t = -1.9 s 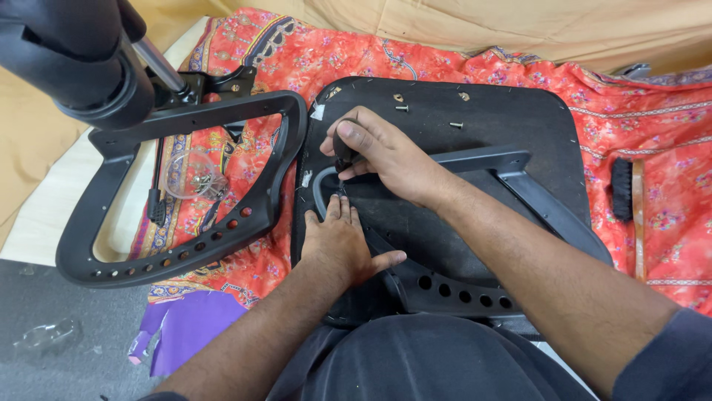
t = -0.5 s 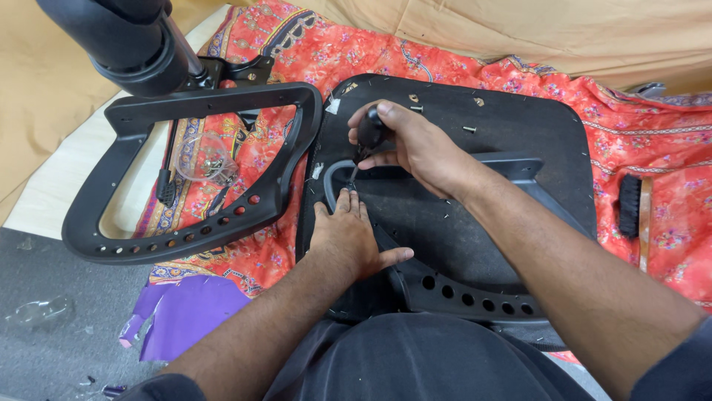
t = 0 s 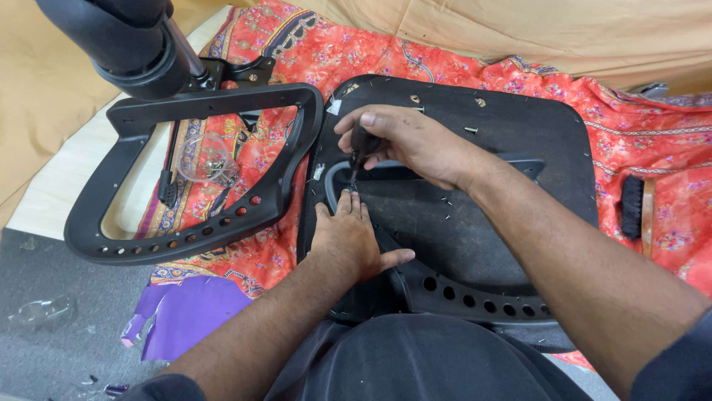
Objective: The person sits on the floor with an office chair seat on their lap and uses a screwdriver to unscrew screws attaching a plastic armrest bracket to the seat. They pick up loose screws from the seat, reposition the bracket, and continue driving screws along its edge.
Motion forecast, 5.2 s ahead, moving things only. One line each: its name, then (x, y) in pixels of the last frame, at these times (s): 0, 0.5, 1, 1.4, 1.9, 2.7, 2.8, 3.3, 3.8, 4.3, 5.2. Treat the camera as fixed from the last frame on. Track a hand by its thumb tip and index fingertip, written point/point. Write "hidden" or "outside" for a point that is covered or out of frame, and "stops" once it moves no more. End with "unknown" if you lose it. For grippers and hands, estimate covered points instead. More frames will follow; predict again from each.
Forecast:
black-handled screwdriver: (360, 146) (371, 136) (363, 152) (368, 145) (369, 145) (367, 140) (361, 147) (364, 136) (372, 139) (365, 140) (358, 144)
right hand: (367, 113)/(343, 130) (381, 99)/(353, 121) (380, 123)/(355, 134) (375, 110)/(350, 134) (387, 111)/(357, 131) (375, 106)/(356, 121) (359, 118)/(352, 128) (375, 96)/(338, 126) (380, 97)/(353, 119) (372, 100)/(352, 123) (355, 114)/(343, 129)

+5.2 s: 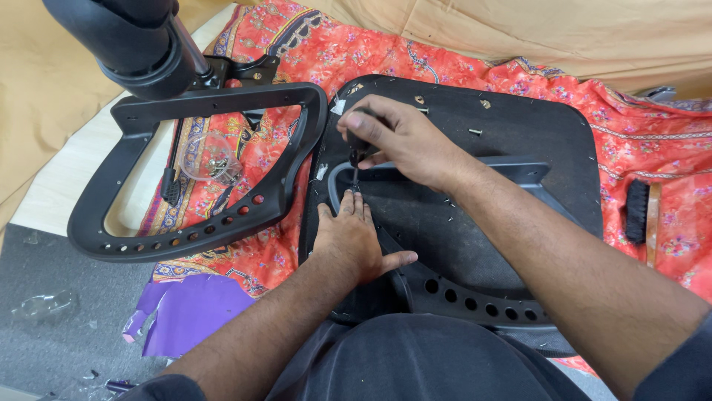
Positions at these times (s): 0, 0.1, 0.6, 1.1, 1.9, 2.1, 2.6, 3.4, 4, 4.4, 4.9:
black-handled screwdriver: (357, 144) (355, 146) (355, 144) (366, 138) (357, 142) (349, 147) (378, 138) (390, 132) (391, 140) (387, 140) (373, 139)
right hand: (354, 113)/(343, 128) (352, 116)/(342, 130) (366, 110)/(341, 133) (375, 100)/(350, 122) (361, 109)/(348, 124) (339, 127)/(348, 131) (361, 124)/(399, 116) (387, 141)/(392, 106) (390, 148)/(396, 114) (384, 151)/(390, 117) (363, 151)/(362, 109)

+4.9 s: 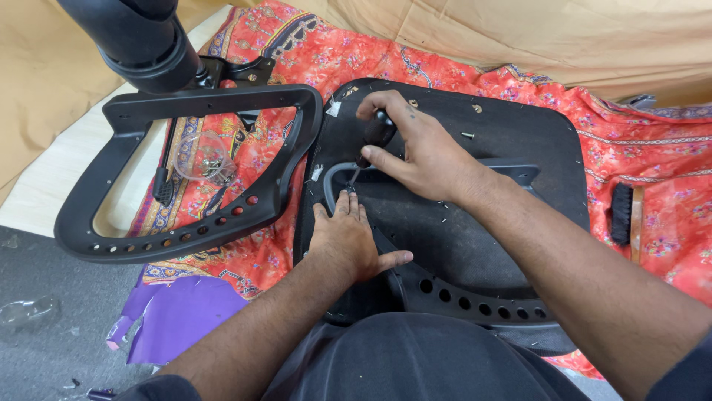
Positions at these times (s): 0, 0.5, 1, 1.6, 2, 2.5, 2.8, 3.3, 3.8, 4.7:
black-handled screwdriver: (373, 139) (371, 136) (351, 142) (369, 133) (365, 133) (369, 137) (364, 130) (359, 140) (391, 135) (591, 182)
right hand: (362, 151)/(362, 109) (366, 152)/(364, 96) (342, 162)/(340, 115) (387, 101)/(368, 109) (371, 93)/(349, 116) (370, 99)/(359, 119) (375, 91)/(348, 112) (356, 108)/(353, 122) (387, 93)/(407, 112) (607, 143)/(621, 144)

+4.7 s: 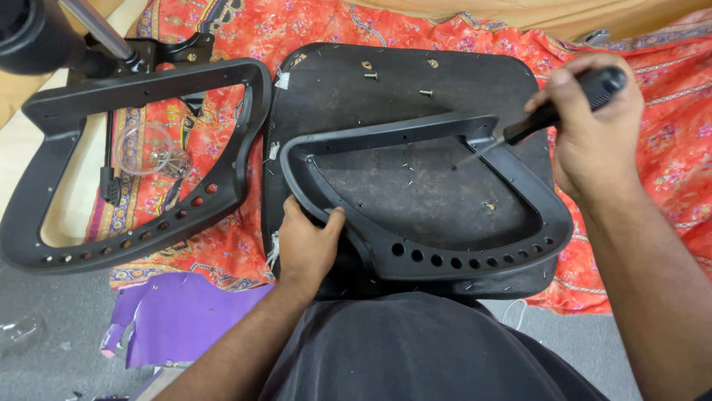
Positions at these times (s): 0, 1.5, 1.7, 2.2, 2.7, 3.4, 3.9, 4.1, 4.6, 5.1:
black-handled screwdriver: (545, 115) (448, 181) (445, 181) (435, 185) (395, 185) (404, 186) (410, 149) (410, 152) (397, 143) (391, 155)
black plastic armrest with holes: (400, 238) (389, 226) (394, 228) (399, 227) stops
small silver screw: (411, 183) hidden hidden hidden hidden hidden (363, 150) (360, 149) (358, 156) (370, 168)
left hand: (338, 209)/(301, 195) (306, 167)/(339, 188) (319, 160)/(346, 176) (317, 154)/(348, 169) (310, 154)/(350, 174) (325, 168)/(326, 210) (363, 155)/(363, 147) (363, 146)/(369, 143) (355, 154)/(360, 160) (346, 184)/(335, 188)
right hand: (556, 72)/(570, 71) (410, 194)/(406, 182) (409, 195)/(406, 181) (398, 194)/(395, 182) (354, 193)/(351, 177) (365, 192)/(361, 185) (369, 152)/(370, 149) (367, 150)/(371, 148) (364, 158)/(364, 149) (373, 171)/(373, 164)

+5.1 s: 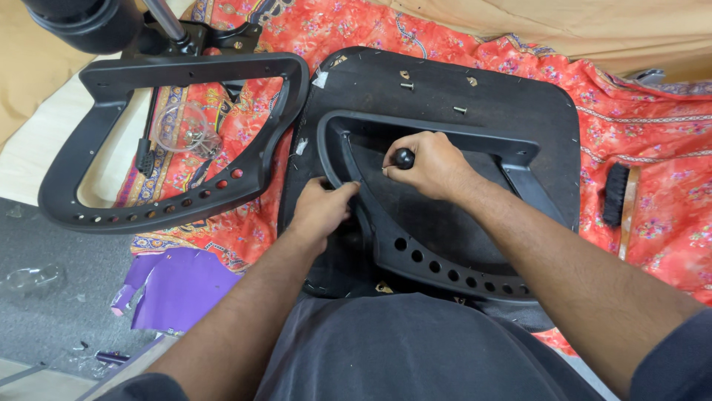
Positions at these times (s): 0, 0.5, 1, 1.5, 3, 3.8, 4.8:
black-handled screwdriver: (407, 160) (403, 161) (398, 163) (399, 160) (433, 178) (443, 133) (431, 132)
small silver screw: (385, 170) (377, 174) (373, 175) stops
left hand: (359, 183)/(347, 185) (362, 175)/(361, 182) (362, 176)/(365, 176) (364, 178)/(368, 177) (359, 173)/(369, 179) (353, 178)/(362, 182) (358, 177)/(363, 176)
right hand: (387, 174)/(388, 167) (381, 175)/(383, 168) (378, 177)/(379, 171) (379, 177)/(378, 172) (395, 172)/(389, 159) (451, 119)/(469, 93) (430, 124)/(445, 96)

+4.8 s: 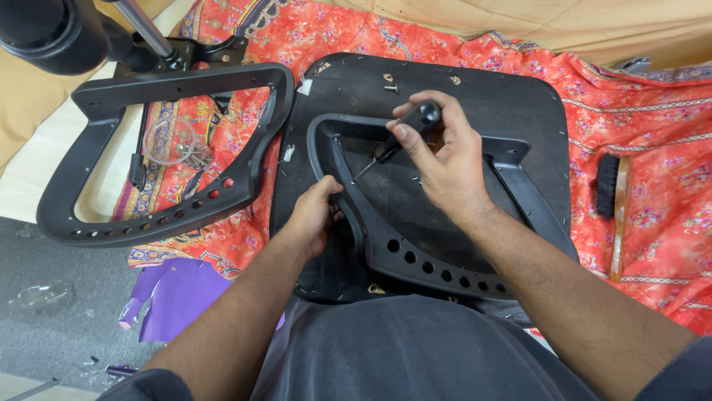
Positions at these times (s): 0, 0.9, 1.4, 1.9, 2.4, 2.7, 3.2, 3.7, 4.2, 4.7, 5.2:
black-handled screwdriver: (400, 136) (398, 140) (403, 137) (400, 138) (399, 140) (396, 138) (392, 142) (361, 140) (336, 143) (337, 144) (338, 152)
left hand: (340, 184)/(346, 182) (340, 179)/(344, 180) (345, 190)/(345, 186) (343, 190)/(347, 186) (343, 187)/(348, 186) (344, 187)/(348, 185) (340, 184)/(348, 185) (344, 186)/(341, 181) (342, 193)/(346, 187) (346, 192)/(352, 180) (336, 169)/(343, 164)
right hand: (398, 128)/(412, 100) (396, 135)/(409, 105) (401, 136)/(416, 104) (396, 137)/(411, 106) (392, 139)/(407, 108) (389, 139)/(403, 106) (383, 145)/(396, 108) (351, 152)/(351, 105) (332, 135)/(312, 117) (329, 141)/(310, 125) (335, 125)/(316, 139)

